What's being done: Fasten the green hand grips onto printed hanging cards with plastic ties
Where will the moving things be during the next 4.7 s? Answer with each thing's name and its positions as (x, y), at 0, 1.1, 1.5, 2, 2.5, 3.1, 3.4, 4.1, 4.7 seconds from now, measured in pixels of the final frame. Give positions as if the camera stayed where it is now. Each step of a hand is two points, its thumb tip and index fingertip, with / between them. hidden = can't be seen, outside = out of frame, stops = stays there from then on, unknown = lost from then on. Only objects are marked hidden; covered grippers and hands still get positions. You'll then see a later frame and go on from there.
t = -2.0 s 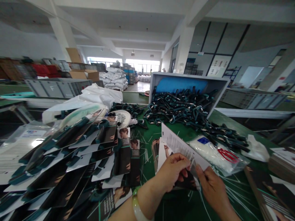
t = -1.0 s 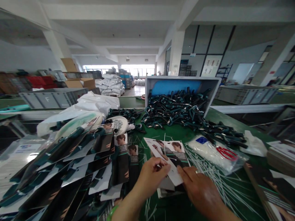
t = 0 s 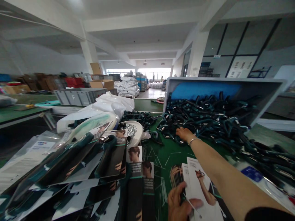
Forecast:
printed hanging card: (206, 195) outside outside outside outside outside outside outside outside
green hand grip: hidden (216, 210) (220, 209) (223, 214) (227, 216) (228, 216) (228, 217) (226, 214) (219, 218)
white plastic tie: hidden hidden hidden (226, 199) (233, 211) (232, 211) (232, 212) hidden hidden
left hand: outside/(201, 205) outside/(191, 193) (205, 179)/(200, 166) (223, 200)/(229, 201) (226, 206)/(232, 209) (225, 207)/(233, 211) (235, 220)/(242, 215) (227, 209)/(233, 214) outside/(202, 206)
right hand: (176, 137)/(176, 134) (234, 213)/(228, 206) outside/(226, 218) (235, 214)/(230, 219) outside (234, 217)/outside (230, 215)/outside (215, 199)/(207, 189) outside

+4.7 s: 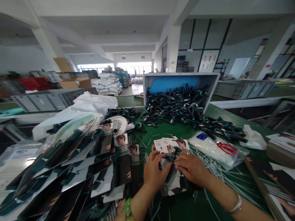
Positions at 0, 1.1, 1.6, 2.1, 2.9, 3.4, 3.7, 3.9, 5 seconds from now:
printed hanging card: (173, 165) (172, 163) (172, 163) (172, 164) (176, 159) (176, 165) (178, 161) (178, 159) (177, 159)
green hand grip: (173, 158) (175, 157) (175, 158) (175, 157) (179, 154) stops
red-handled scissors: (225, 147) (225, 147) (225, 147) (225, 147) (225, 147) (225, 147) (225, 147) (220, 149) (194, 154)
white plastic tie: hidden (173, 164) (173, 164) (175, 165) (172, 171) (181, 162) hidden hidden (180, 156)
left hand: (168, 163)/(166, 155) (165, 167)/(171, 164) (168, 168)/(173, 165) (175, 168)/(177, 168) (167, 165)/(166, 162) (178, 158)/(180, 150) (178, 157)/(180, 151) (179, 156)/(180, 151) (178, 158)/(178, 162)
right hand: (176, 165)/(172, 165) (177, 166)/(175, 165) (176, 166)/(173, 168) (178, 166)/(176, 168) (182, 176)/(178, 178) (184, 171)/(185, 176) (208, 160)/(205, 161) unknown

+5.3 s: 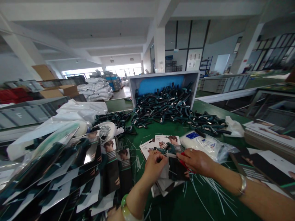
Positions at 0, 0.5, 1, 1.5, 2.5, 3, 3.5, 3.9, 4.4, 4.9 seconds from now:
printed hanging card: (164, 159) (164, 161) (163, 162) (163, 162) (164, 162) (98, 133) (77, 153) (70, 151) stops
green hand grip: (165, 152) (166, 153) (166, 155) (166, 155) (167, 156) (94, 129) (70, 145) (62, 148) stops
red-handled scissors: (182, 157) (183, 164) (184, 170) (178, 162) (182, 160) (203, 139) (206, 140) stops
printed hanging card: hidden hidden hidden hidden hidden (165, 161) (165, 161) (160, 156) (162, 158) (163, 155)
white plastic tie: (167, 157) (165, 159) (167, 168) (167, 166) (164, 164) hidden hidden hidden hidden hidden
white plastic tie: hidden hidden hidden hidden hidden hidden (176, 145) (187, 133) (183, 138) (177, 142)
left hand: (165, 158)/(166, 162) (163, 157)/(163, 162) (157, 163)/(154, 160) (160, 166)/(157, 165) (158, 166)/(156, 164) (67, 150)/(63, 145) (94, 155)/(92, 148) (151, 158)/(144, 155) (154, 155)/(146, 149) (158, 160)/(153, 149)
right hand: (185, 160)/(177, 155) (186, 165)/(177, 159) (186, 178)/(180, 172) (180, 173)/(174, 165) (181, 166)/(175, 161) (205, 139)/(203, 141) (179, 146)/(178, 149) (185, 133)/(180, 135) (179, 137)/(176, 139) (173, 143)/(171, 145)

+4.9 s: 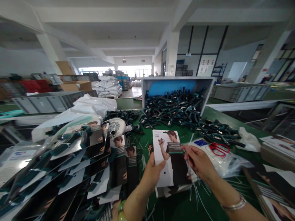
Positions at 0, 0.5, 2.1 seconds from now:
printed hanging card: (171, 158) (168, 157) (169, 164)
white plastic tie: (188, 146) (175, 158) hidden
left hand: (167, 161)/(162, 150) (165, 160)/(158, 148) (162, 165)/(162, 152)
right hand: (184, 146)/(181, 149) (188, 162)/(185, 165) (173, 150)/(168, 153)

